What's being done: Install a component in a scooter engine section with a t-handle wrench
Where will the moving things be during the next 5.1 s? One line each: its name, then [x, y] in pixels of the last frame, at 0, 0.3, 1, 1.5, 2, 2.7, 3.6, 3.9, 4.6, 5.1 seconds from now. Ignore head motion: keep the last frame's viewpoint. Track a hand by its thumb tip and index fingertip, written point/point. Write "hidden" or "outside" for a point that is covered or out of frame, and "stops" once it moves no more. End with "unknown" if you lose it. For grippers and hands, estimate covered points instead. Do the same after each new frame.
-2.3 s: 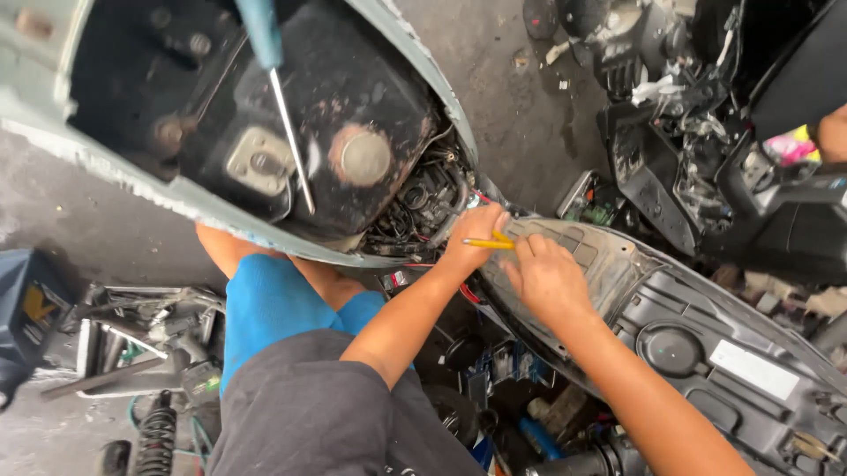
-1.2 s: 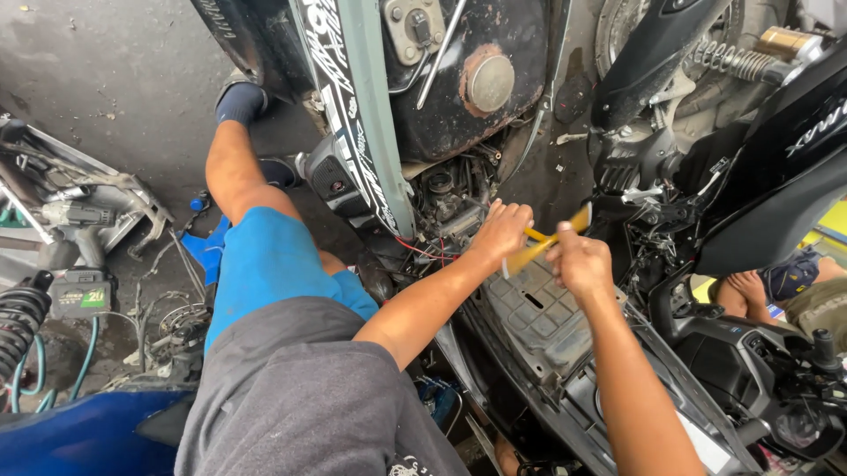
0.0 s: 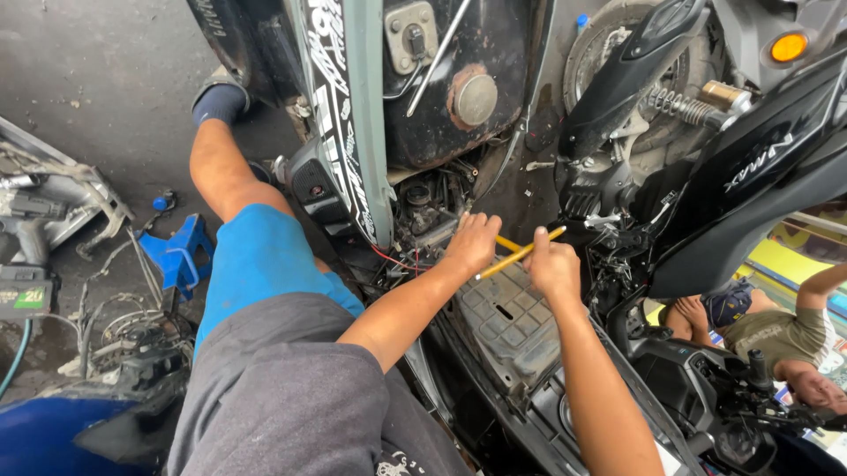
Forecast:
yellow T-handle wrench: [521, 253] [515, 248] [521, 261] [503, 278] [505, 273] [504, 280] [498, 275] [504, 263] [506, 258] [503, 266]
left hand: [492, 237]/[492, 234] [491, 238]/[493, 234] [492, 247]/[504, 239] [480, 259]/[498, 251] [503, 269]/[505, 257] [506, 268]/[500, 257] [506, 266]/[496, 257] [498, 260]/[497, 249] [500, 259]/[498, 243] [495, 262]/[494, 251]
right hand: [539, 233]/[530, 266] [518, 259]/[534, 265] [507, 278]/[518, 250] [504, 286]/[500, 266] [501, 265]/[512, 276] [516, 293]/[509, 264] [500, 283]/[515, 286] [506, 285]/[516, 253] [539, 256]/[528, 286] [504, 267]/[512, 292]

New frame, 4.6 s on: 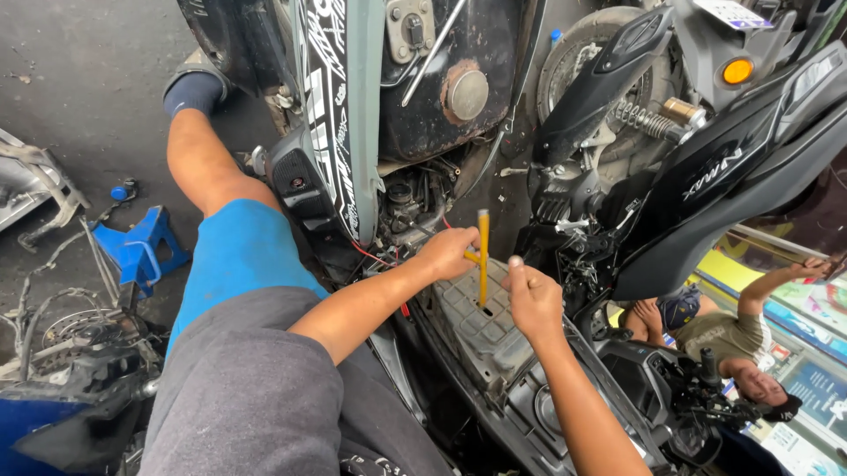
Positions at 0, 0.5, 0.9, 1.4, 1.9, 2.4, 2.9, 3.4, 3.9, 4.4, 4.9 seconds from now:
yellow T-handle wrench: [483, 260] [481, 268] [488, 261] [480, 275] [476, 279] [475, 279] [468, 296] [470, 289] [475, 284] stops
left hand: [477, 262]/[475, 247] [472, 265]/[471, 254] [477, 264]/[472, 253] [478, 259]/[464, 261] [472, 263]/[459, 263] [458, 274]/[458, 263] [448, 260]/[443, 264] [454, 246]/[446, 252] [457, 241]/[449, 247] [455, 243]/[447, 248] [458, 239]/[451, 242]
right hand: [516, 258]/[505, 288] [481, 269]/[489, 294] [475, 278]/[495, 247] [484, 288]/[504, 263] [479, 293]/[492, 267] [480, 301]/[484, 261] [482, 288]/[484, 285] [475, 288]/[483, 273] [481, 280]/[487, 264] stops

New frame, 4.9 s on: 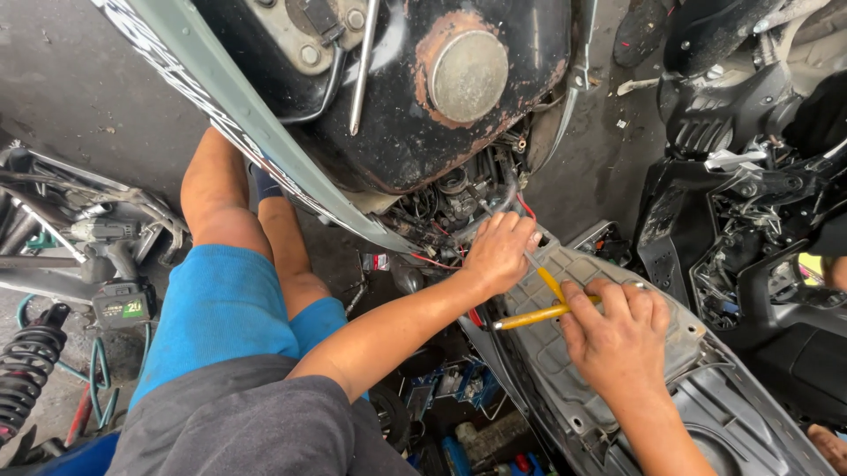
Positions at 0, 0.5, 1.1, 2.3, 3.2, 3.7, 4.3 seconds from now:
yellow T-handle wrench: [562, 304] [580, 268] [578, 266] [578, 275] [580, 260] [556, 291] [552, 290]
left hand: [535, 236]/[528, 238] [557, 248]/[554, 242] [565, 236]/[557, 238] [552, 230]/[541, 235] [558, 231]/[546, 227] [533, 230]/[521, 229] [526, 225]/[516, 230]
right hand: [565, 310]/[569, 286] [601, 301]/[589, 265] [580, 284]/[604, 286] [564, 297]/[585, 241] [580, 238]/[573, 279] [581, 268]/[538, 293] [563, 267]/[533, 306]

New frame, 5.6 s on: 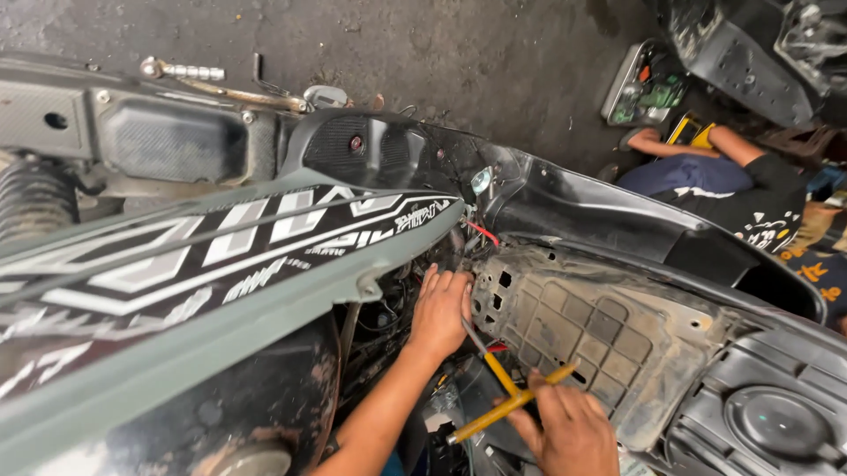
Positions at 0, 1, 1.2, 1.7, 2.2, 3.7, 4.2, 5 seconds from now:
yellow T-handle wrench: [515, 395] [461, 429] [449, 439] [483, 414] [527, 392] [536, 363] [525, 338] [537, 356]
left hand: [465, 289]/[470, 283] [407, 272]/[380, 263] [404, 274]/[381, 259] [499, 329]/[486, 316] [509, 328]/[504, 318] [511, 339]/[515, 325] [508, 340]/[514, 323] [517, 336]/[512, 330]
right hand: [503, 411]/[532, 378] [472, 427]/[476, 423] [462, 443]/[471, 433] [463, 427]/[487, 402] [537, 370]/[487, 403] [539, 399]/[561, 359] [571, 403]/[546, 376] [549, 381]/[558, 323]

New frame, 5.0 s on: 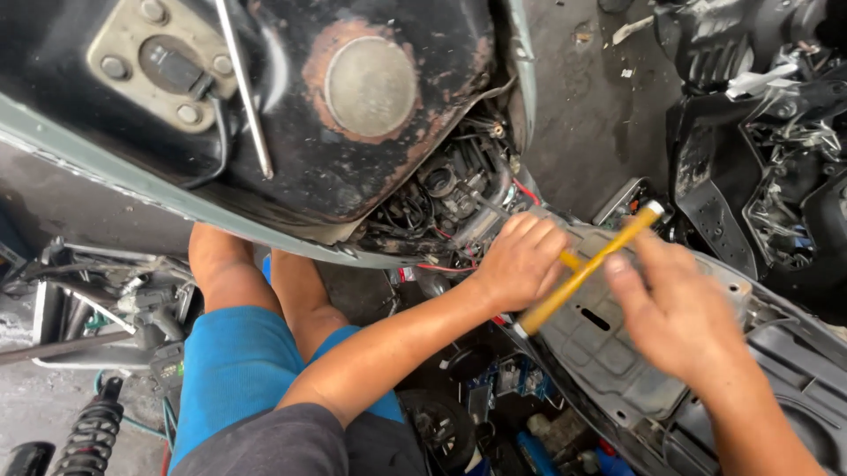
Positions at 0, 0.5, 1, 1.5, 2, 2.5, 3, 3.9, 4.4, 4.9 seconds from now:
yellow T-handle wrench: [585, 270] [587, 245] [589, 255] [563, 239] [556, 240] [523, 197] [520, 241] [522, 278] [492, 337] [534, 295]
left hand: [557, 263]/[558, 249] [570, 240]/[562, 229] [555, 253]/[560, 241] [543, 256]/[532, 250] [537, 232]/[537, 228] [538, 223]/[534, 219] [528, 260]/[532, 261] [492, 279]/[518, 274] [496, 256]/[492, 253] [530, 285]/[515, 278]
right hand: [615, 262]/[625, 229] [608, 267]/[612, 266] [587, 282]/[606, 357] [589, 254]/[572, 216] [614, 272]/[591, 292] [497, 354]/[469, 369] [389, 353]/[366, 370] [554, 284]/[573, 274] [490, 278]/[541, 242] [583, 285]/[592, 282]

